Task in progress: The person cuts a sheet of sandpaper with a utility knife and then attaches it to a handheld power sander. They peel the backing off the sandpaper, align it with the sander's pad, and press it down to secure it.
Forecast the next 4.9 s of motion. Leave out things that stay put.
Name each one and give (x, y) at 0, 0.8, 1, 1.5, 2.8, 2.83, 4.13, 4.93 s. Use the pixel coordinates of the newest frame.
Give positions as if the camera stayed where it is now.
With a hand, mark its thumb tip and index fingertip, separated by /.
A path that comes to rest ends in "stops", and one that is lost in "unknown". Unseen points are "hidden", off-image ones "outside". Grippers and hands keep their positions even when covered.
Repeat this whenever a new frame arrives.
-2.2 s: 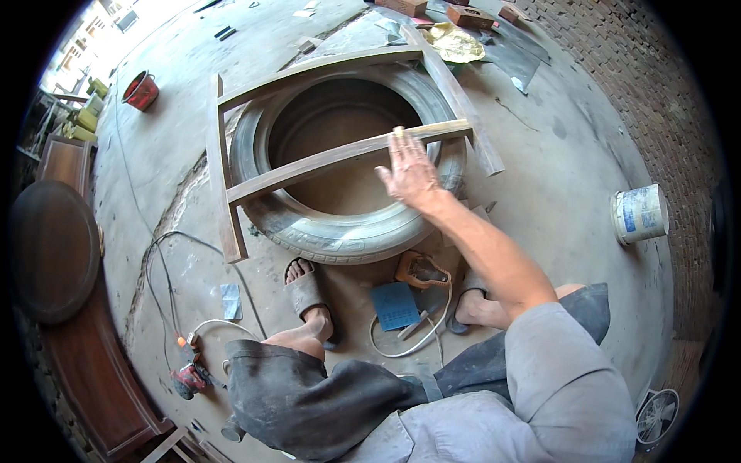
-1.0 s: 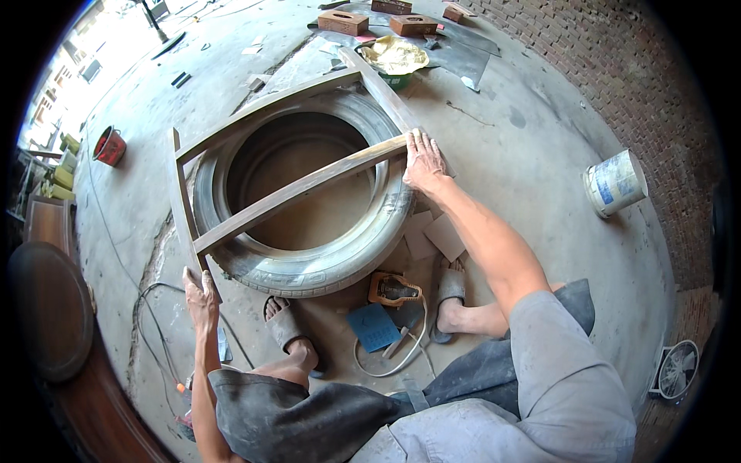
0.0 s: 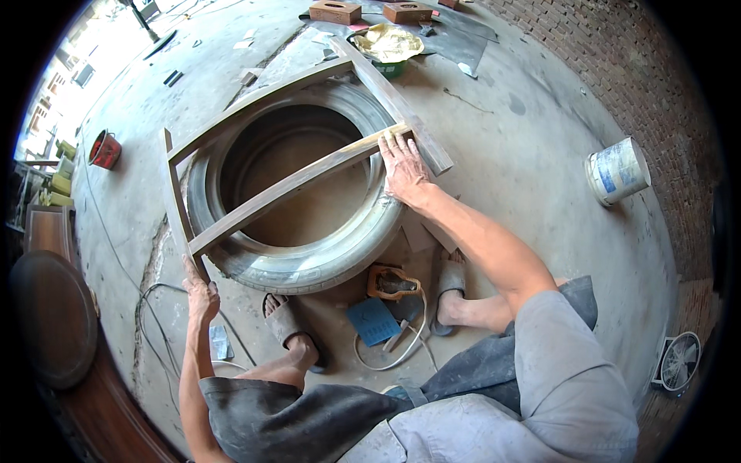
yellow handheld power sander: (389, 282) (389, 282) (389, 282) (389, 282) (372, 309) (372, 314) (410, 409) (418, 426)
white sandpaper sheet with blue backing: (373, 322) (373, 322) (373, 322) (373, 322) (295, 332) (294, 331) (362, 347) (379, 359)
left hand: (210, 284)/(184, 256) (206, 280)/(184, 252) (205, 274)/(184, 244) (227, 265)/(229, 245) (304, 340)/(317, 340) (301, 342)/(314, 342) (368, 377)/(386, 375) (371, 391)/(390, 393)
right hand: (392, 175)/(387, 134) (369, 255)/(347, 234) (444, 258)/(437, 251) (386, 318)/(392, 309) (384, 304)/(389, 315) (385, 315)/(387, 327) (425, 404)/(435, 378) (439, 418)/(455, 414)

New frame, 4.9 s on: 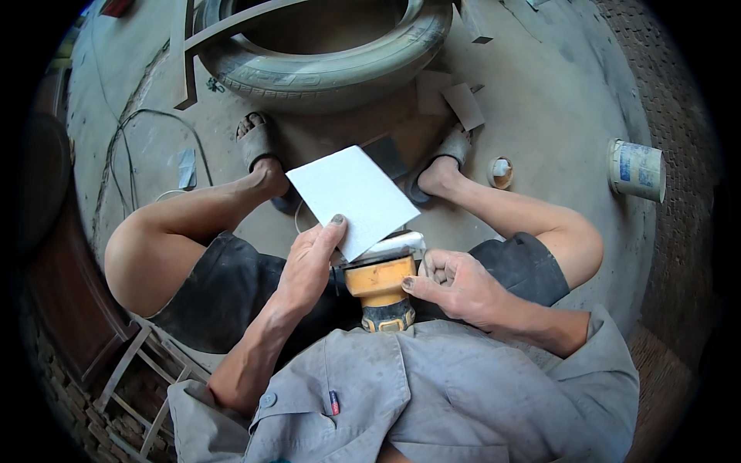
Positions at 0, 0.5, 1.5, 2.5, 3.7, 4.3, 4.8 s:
yellow handheld power sander: (381, 285) (384, 278) (382, 279) (375, 265) (373, 266) (383, 289) (368, 303)
white sandpaper sheet with blue backing: (352, 200) (349, 188) (350, 179) (332, 175) (327, 175) (317, 142) (213, 235)
left hand: (336, 219)/(356, 236) (345, 207)/(371, 215) (340, 200)/(364, 218) (332, 190)/(356, 205) (328, 189)/(354, 203) (313, 166)/(355, 179) (223, 307)/(273, 268)
right hand: (409, 281)/(427, 286) (422, 249)/(426, 239) (359, 246)/(362, 230) (425, 231)/(412, 241) (409, 235)/(420, 251) (415, 307)/(422, 316) (420, 296)/(420, 333)

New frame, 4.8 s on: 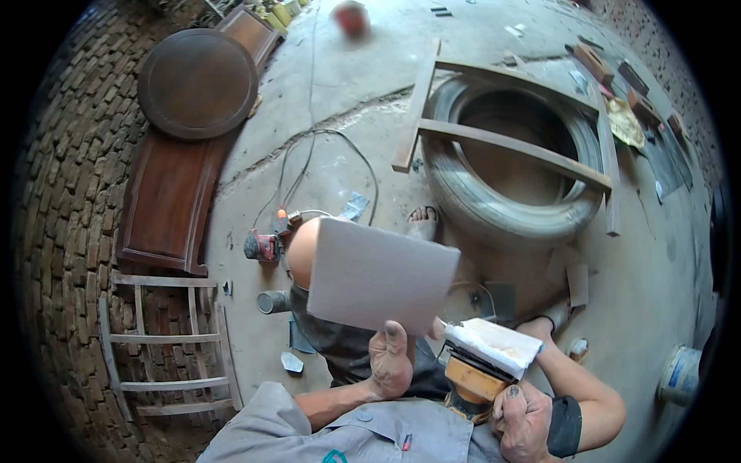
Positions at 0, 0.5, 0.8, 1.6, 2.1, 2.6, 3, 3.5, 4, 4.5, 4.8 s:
yellow handheld power sander: (477, 377) (483, 387) (484, 393) (497, 399) (494, 395) (498, 388) stops
white sandpaper sheet with blue backing: (381, 278) (486, 265) (515, 299) (534, 333) (532, 330) (545, 323) (535, 323) (530, 326) stops
left hand: (385, 327)/(430, 325) (461, 315)/(496, 339) (496, 322)/(507, 348) (516, 344)/(520, 345) (516, 334)/(517, 346) (506, 326)/(509, 352) (494, 313)/(508, 346) (508, 338)/(509, 352) stops
right hand: (514, 383)/(495, 411) (519, 394)/(503, 420) (521, 385)/(514, 407) (581, 377)/(573, 380) (546, 364)/(537, 366) (550, 356)/(532, 363) (544, 360)/(535, 365) (540, 360)/(538, 367) (576, 362)/(565, 355) (566, 363)/(560, 353) (562, 360)/(553, 355)

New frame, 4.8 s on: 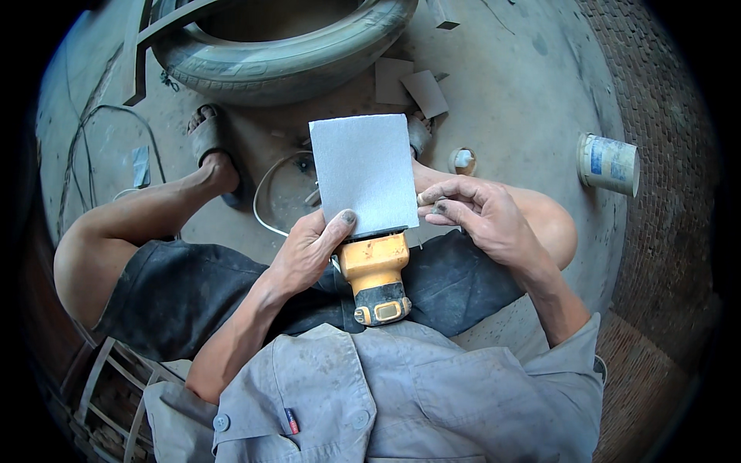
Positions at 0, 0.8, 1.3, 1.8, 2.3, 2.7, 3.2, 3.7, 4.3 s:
right hand: (442, 200)/(424, 197) (423, 215)/(420, 211) (420, 215)/(423, 212) (418, 219)/(422, 213) (418, 217)/(427, 218) (418, 225)/(420, 218) (419, 221)/(422, 215) (421, 219)/(421, 213) (431, 200)/(426, 192)

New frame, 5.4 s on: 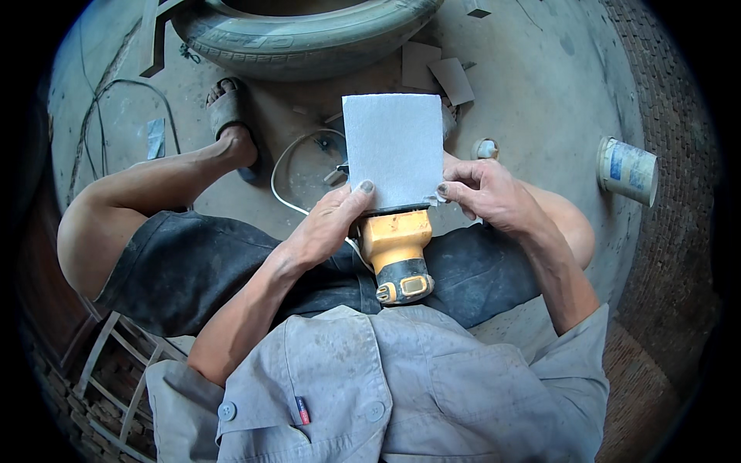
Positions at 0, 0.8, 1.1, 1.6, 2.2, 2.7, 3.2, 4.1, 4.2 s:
left hand: (370, 184)/(383, 196) (371, 194)/(381, 200) (372, 189)/(394, 188) (376, 194)/(393, 189) (375, 190)/(387, 200) (376, 190)/(392, 198) (376, 192)/(390, 201) stops
right hand: (443, 189)/(441, 194) (400, 198)/(395, 192) (400, 192)/(395, 186) (403, 204)/(403, 192) (401, 202)/(401, 191) (402, 200)/(403, 191) (401, 200)/(403, 195) (405, 198)/(405, 188) (405, 197)/(405, 188)

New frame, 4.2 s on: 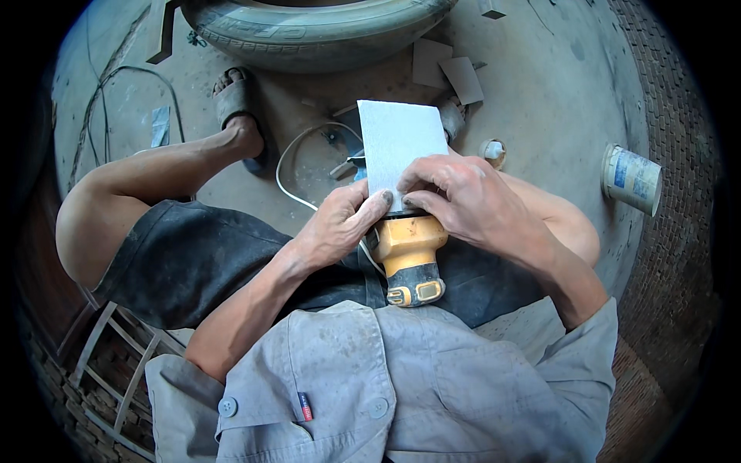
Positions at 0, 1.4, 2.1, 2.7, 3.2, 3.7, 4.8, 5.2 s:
yellow handheld power sander: (409, 247) (410, 248) (410, 249) (404, 243) (405, 243) (399, 250) (362, 233) (351, 210)
white sandpaper sheet with blue backing: (404, 149) (405, 151) (401, 154) (394, 157) (392, 160) (385, 157) (321, 157) (311, 104)
left hand: (387, 194)/(395, 195) (385, 189)/(397, 201) (384, 193)/(398, 199) (376, 192)/(388, 195) (378, 196)/(386, 197) (370, 201)/(374, 205) (305, 181)/(330, 176) (294, 164)/(329, 161)
right hand: (415, 195)/(414, 185) (410, 200)/(409, 192) (409, 203)/(414, 194) (450, 164)/(453, 160) (456, 191)/(452, 185) (445, 213)/(424, 207) (390, 287)/(409, 220) (387, 288)/(422, 251)

